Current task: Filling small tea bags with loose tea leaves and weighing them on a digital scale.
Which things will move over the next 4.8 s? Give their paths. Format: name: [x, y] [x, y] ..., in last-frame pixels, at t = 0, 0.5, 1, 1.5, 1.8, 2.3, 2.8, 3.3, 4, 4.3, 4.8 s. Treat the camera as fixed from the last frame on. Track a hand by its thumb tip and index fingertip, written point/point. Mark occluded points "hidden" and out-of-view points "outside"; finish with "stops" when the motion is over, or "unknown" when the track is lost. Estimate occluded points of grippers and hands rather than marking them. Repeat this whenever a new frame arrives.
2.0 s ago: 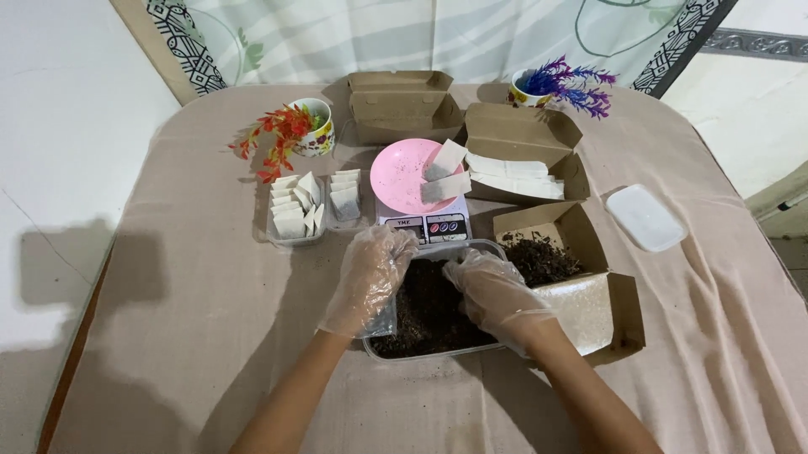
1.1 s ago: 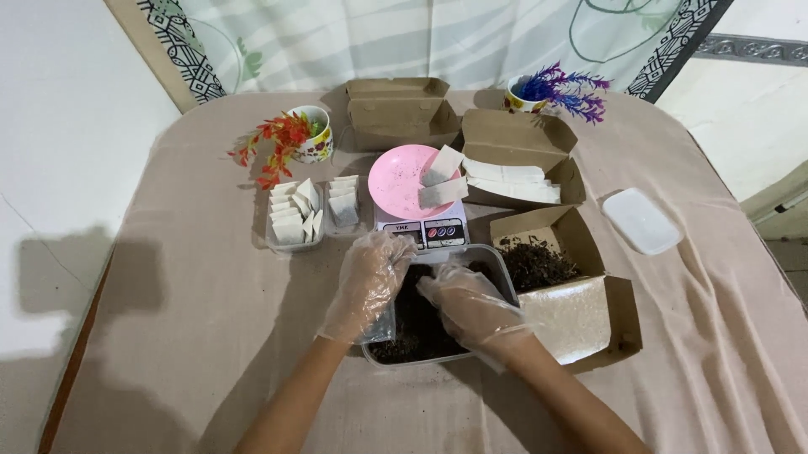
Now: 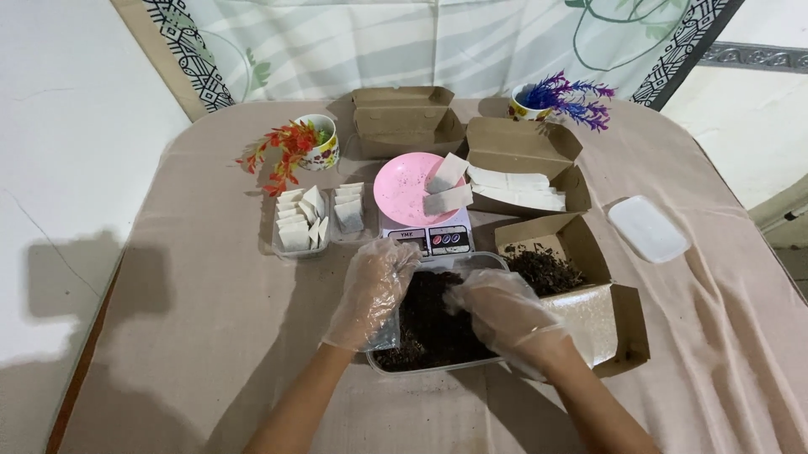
left hand: [416, 255]/[396, 251] [416, 263]/[397, 277] [415, 259]/[396, 275] [415, 262]/[400, 265] [416, 261]/[400, 270] [416, 259]/[394, 274] [414, 262]/[403, 270] [419, 258]/[406, 271] [415, 258]/[406, 272] [417, 262]/[406, 271] [442, 252]/[435, 248]
right hand: [473, 307]/[447, 306] [474, 321]/[463, 320] [459, 341]/[448, 323] [471, 333]/[475, 308] [490, 319]/[484, 318] [491, 315]/[484, 313] [482, 322]/[467, 329] [460, 309]/[468, 313] [459, 296]/[444, 292] [472, 323]/[459, 318] [532, 213]/[458, 212]

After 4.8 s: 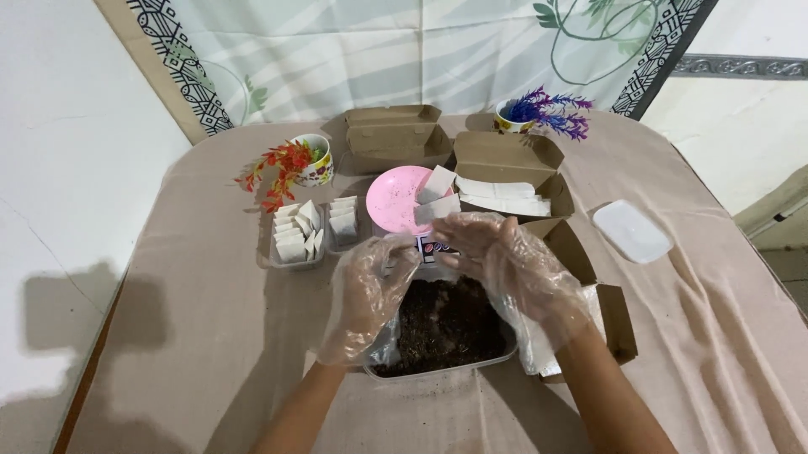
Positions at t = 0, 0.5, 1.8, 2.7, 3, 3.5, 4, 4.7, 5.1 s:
empty white tea bag: hidden hidden hidden hidden [479, 198] [488, 170] [485, 181] [440, 260] [441, 253]
left hand: [428, 255]/[421, 251] [442, 274]/[443, 282] [417, 275]/[402, 293] [395, 271]/[390, 282] [399, 273]/[388, 282] [396, 274]/[385, 283] [415, 254]/[414, 248] [432, 252]/[425, 253] [439, 227]/[428, 242]
right hand: [508, 214]/[443, 217] [508, 224]/[434, 216] [459, 309]/[456, 306] [490, 205]/[487, 200] [499, 207]/[491, 205] [507, 178]/[499, 184] [492, 187]/[490, 179] [441, 259]/[449, 261] [443, 254]/[446, 260]

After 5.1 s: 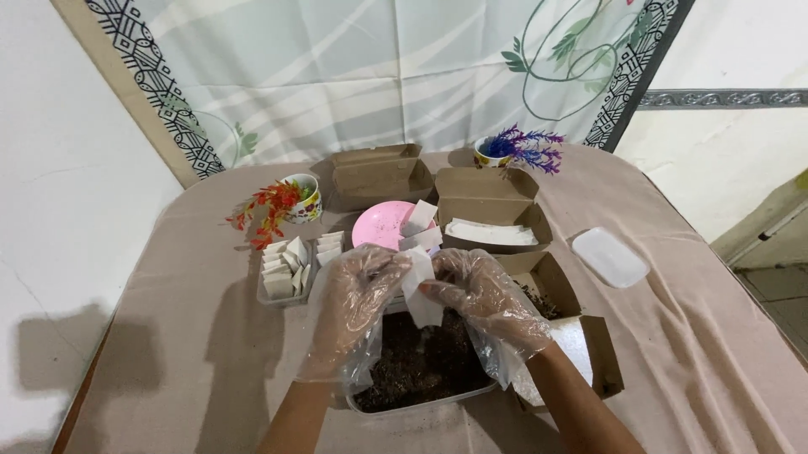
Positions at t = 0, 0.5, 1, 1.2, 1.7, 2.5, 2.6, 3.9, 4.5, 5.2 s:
empty white tea bag: [420, 286] [413, 290] [407, 294] [415, 297] [413, 295] [421, 308] [418, 298] [412, 301] [401, 301] [403, 301]
left hand: [416, 263]/[407, 277] [389, 262]/[398, 252] [391, 256]/[403, 251] [394, 255]/[405, 250] [393, 260]/[404, 253] [401, 262]/[412, 254] [400, 262]/[411, 254] [388, 273]/[399, 260] [379, 276]/[391, 261] [376, 277]/[389, 259]
right hand: [423, 287]/[427, 293] [412, 306]/[415, 300] [413, 317]/[408, 310] [409, 286]/[401, 282] [408, 304]/[401, 295] [405, 303]/[398, 282] [409, 311]/[402, 299] [414, 323]/[411, 314] [403, 341]/[405, 332] [408, 323]/[413, 318]

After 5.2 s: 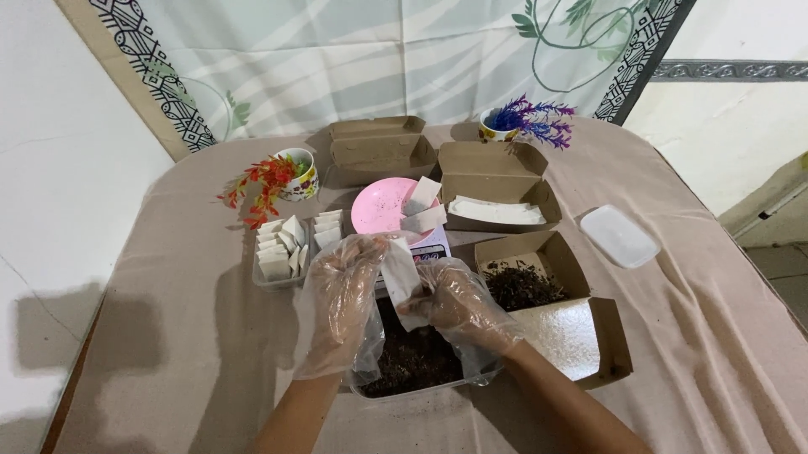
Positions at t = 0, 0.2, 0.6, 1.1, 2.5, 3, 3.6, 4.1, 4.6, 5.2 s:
empty white tea bag: [404, 282] [408, 279] [412, 278] [410, 287] [424, 261] [426, 255] [431, 275] [433, 286] [433, 271] [427, 254]
left hand: [376, 258]/[390, 239] [376, 256]/[389, 237] [383, 264]/[396, 243] [376, 262]/[389, 241] [402, 280]/[390, 256] [431, 271]/[429, 273] [433, 279]/[427, 274] [434, 288]/[428, 283] [417, 275]/[413, 275] [435, 272]/[429, 256]
right hand: [409, 305]/[414, 300] [407, 297]/[412, 296] [405, 293]/[406, 293] [404, 290]/[405, 275] [474, 278]/[444, 251] [439, 271]/[444, 254] [435, 260]/[430, 251] [440, 263]/[444, 254] [451, 257]/[455, 257] [437, 260]/[434, 261]

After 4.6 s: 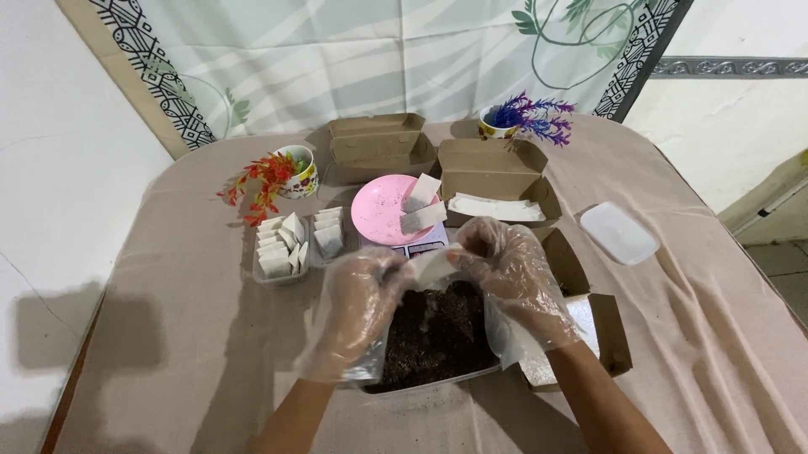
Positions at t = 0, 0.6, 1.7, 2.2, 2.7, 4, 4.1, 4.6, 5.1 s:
empty white tea bag: [432, 267] [426, 251] [426, 251] [425, 250] [425, 251] [425, 250] [426, 249] [426, 254] [432, 273]
left hand: [415, 272]/[412, 272] [433, 268]/[427, 252] [432, 263]/[426, 265] [428, 259]/[424, 260] [426, 261]/[425, 262] [428, 266]/[423, 258] [432, 268]/[426, 258] [425, 270]/[414, 267] [432, 281]/[425, 250]
right hand: [449, 253]/[454, 254] [436, 257]/[432, 258] [423, 265]/[423, 247] [446, 266]/[424, 250] [452, 265]/[437, 251] [447, 263]/[446, 255] [444, 262]/[445, 255] [432, 270]/[437, 267] [460, 268]/[457, 266]

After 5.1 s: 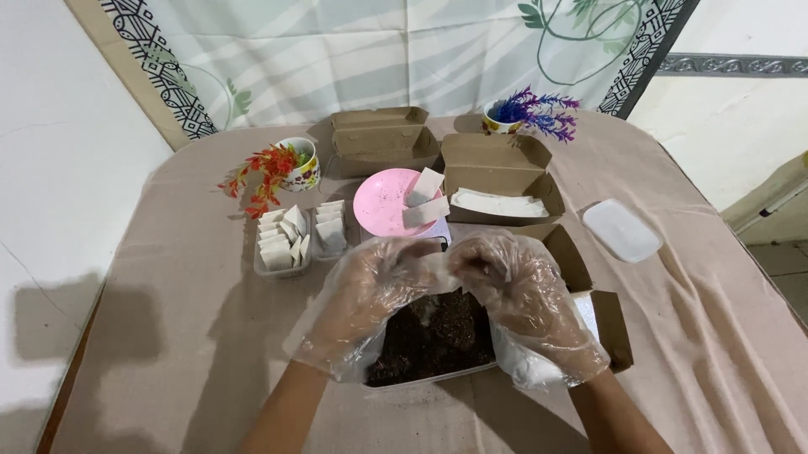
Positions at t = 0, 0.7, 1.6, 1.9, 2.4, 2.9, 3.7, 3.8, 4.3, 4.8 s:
empty white tea bag: [437, 269] [435, 252] [437, 251] [435, 246] [436, 246] [444, 248] [408, 247] [408, 251] [412, 260] [415, 260]
left hand: [437, 277]/[431, 246] [444, 277]/[435, 266] [412, 271]/[413, 262] [416, 260]/[413, 253] [404, 263]/[411, 252] [427, 266]/[422, 258] [374, 256]/[391, 252] [369, 255]/[388, 254] [364, 269]/[386, 260] [362, 257]/[391, 256]
right hand: [465, 264]/[463, 262] [459, 264]/[458, 249] [438, 265]/[443, 237] [452, 269]/[449, 241] [456, 252]/[448, 242] [444, 280]/[467, 228] [436, 306]/[417, 301] [445, 340]/[421, 337] [484, 341]/[470, 310] [453, 318]/[445, 308]

